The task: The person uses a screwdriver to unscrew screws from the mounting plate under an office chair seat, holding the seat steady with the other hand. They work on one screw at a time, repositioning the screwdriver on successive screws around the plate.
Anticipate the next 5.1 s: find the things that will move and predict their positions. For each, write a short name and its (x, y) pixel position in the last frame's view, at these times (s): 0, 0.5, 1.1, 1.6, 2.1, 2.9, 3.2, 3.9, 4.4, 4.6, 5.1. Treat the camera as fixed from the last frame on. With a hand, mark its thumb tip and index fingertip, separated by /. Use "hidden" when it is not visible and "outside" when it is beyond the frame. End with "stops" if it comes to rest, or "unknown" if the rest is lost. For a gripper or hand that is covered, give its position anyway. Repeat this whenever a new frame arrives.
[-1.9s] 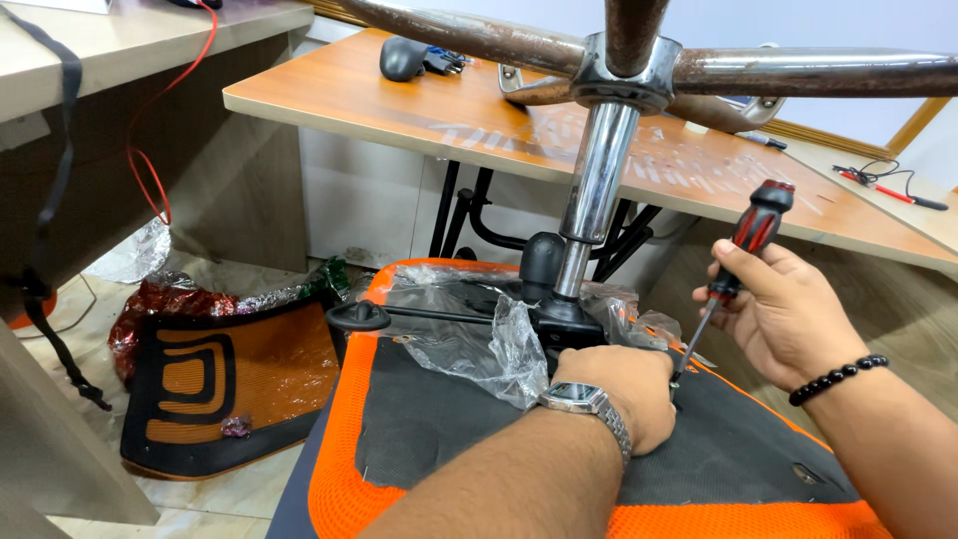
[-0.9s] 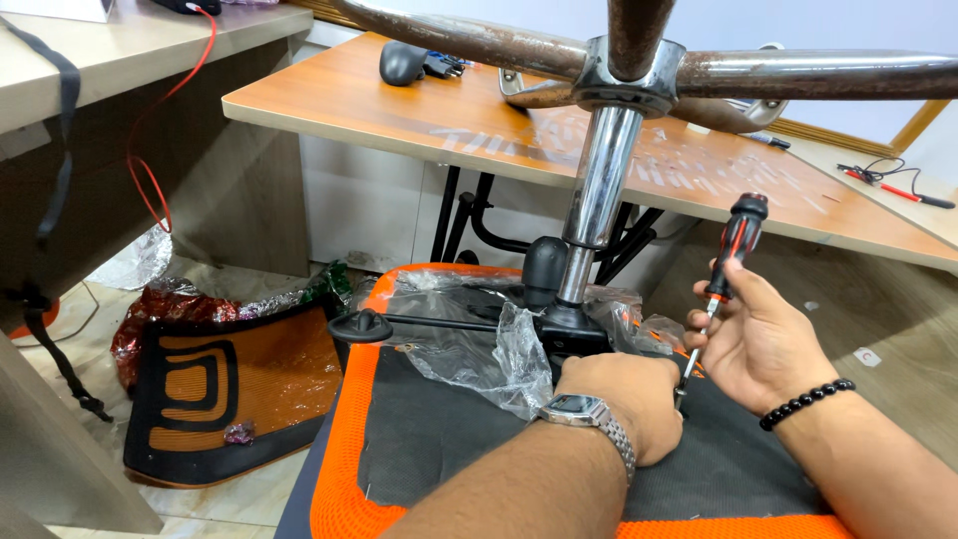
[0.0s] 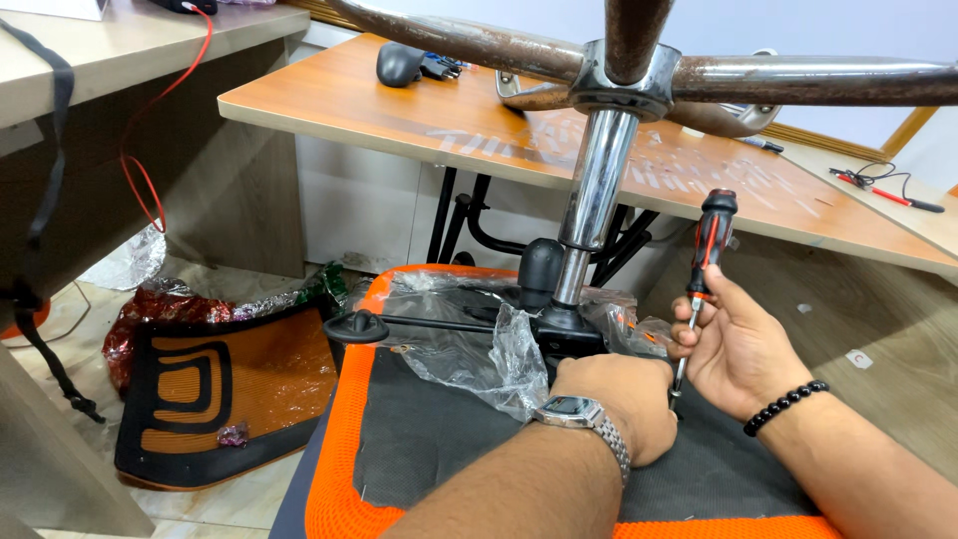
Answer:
red and black screwdriver: (700, 279) (698, 274) (705, 279) (705, 277) (702, 273) (704, 279) (706, 283) (692, 282) (680, 278) (677, 277) (694, 283)
left hand: (667, 420)/(656, 402) (664, 421)/(652, 404) (667, 423)/(650, 405) (663, 421)/(651, 405) (657, 417)/(657, 398) (652, 425)/(652, 408) (650, 425)/(647, 416) (631, 410)/(617, 403) stops
right hand: (716, 268)/(701, 291) (718, 270)/(679, 290) (717, 272)/(686, 294) (708, 267)/(688, 293) (713, 268)/(695, 302) (723, 268)/(685, 290) (720, 269)/(697, 298) (680, 302)/(667, 334) (675, 320)/(664, 324) (670, 341)/(664, 330) (681, 337)/(671, 328)

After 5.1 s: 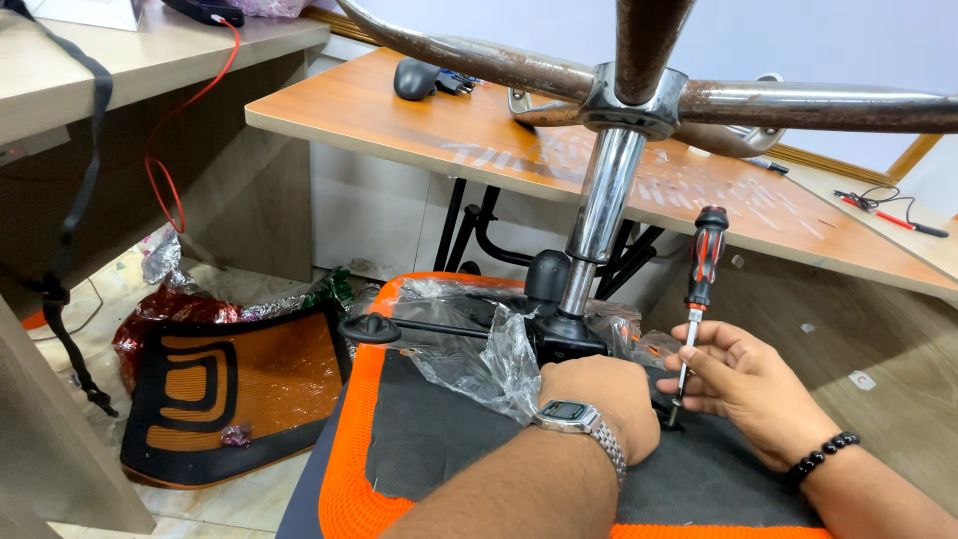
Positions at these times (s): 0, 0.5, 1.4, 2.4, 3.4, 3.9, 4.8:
red and black screwdriver: (699, 295) (718, 296) (732, 301) (726, 298) (697, 297) (707, 279) (690, 298)
right hand: (685, 348)/(675, 339) (679, 353)/(691, 349) (675, 355)/(693, 361) (686, 369)/(688, 361) (695, 345)/(685, 342) (719, 308)/(701, 312) (674, 341)/(666, 324)

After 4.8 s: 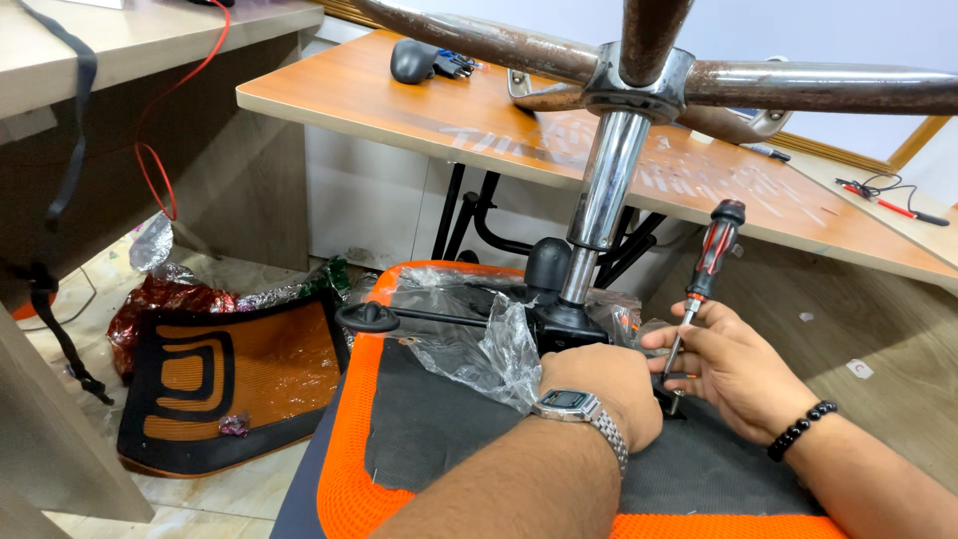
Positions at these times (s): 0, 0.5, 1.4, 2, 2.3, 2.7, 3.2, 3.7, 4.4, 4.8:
red and black screwdriver: (700, 283) (715, 277) (722, 279) (736, 282) (739, 282) (742, 280) (740, 281) (743, 281) (735, 275) (731, 281)
right hand: (683, 326)/(675, 310) (693, 326)/(690, 310) (702, 335)/(692, 309) (708, 324)/(705, 317) (719, 328)/(716, 296) (708, 322)/(707, 295) (726, 324)/(723, 289) (718, 321)/(724, 294) (713, 330)/(711, 325) (715, 326)/(704, 328)

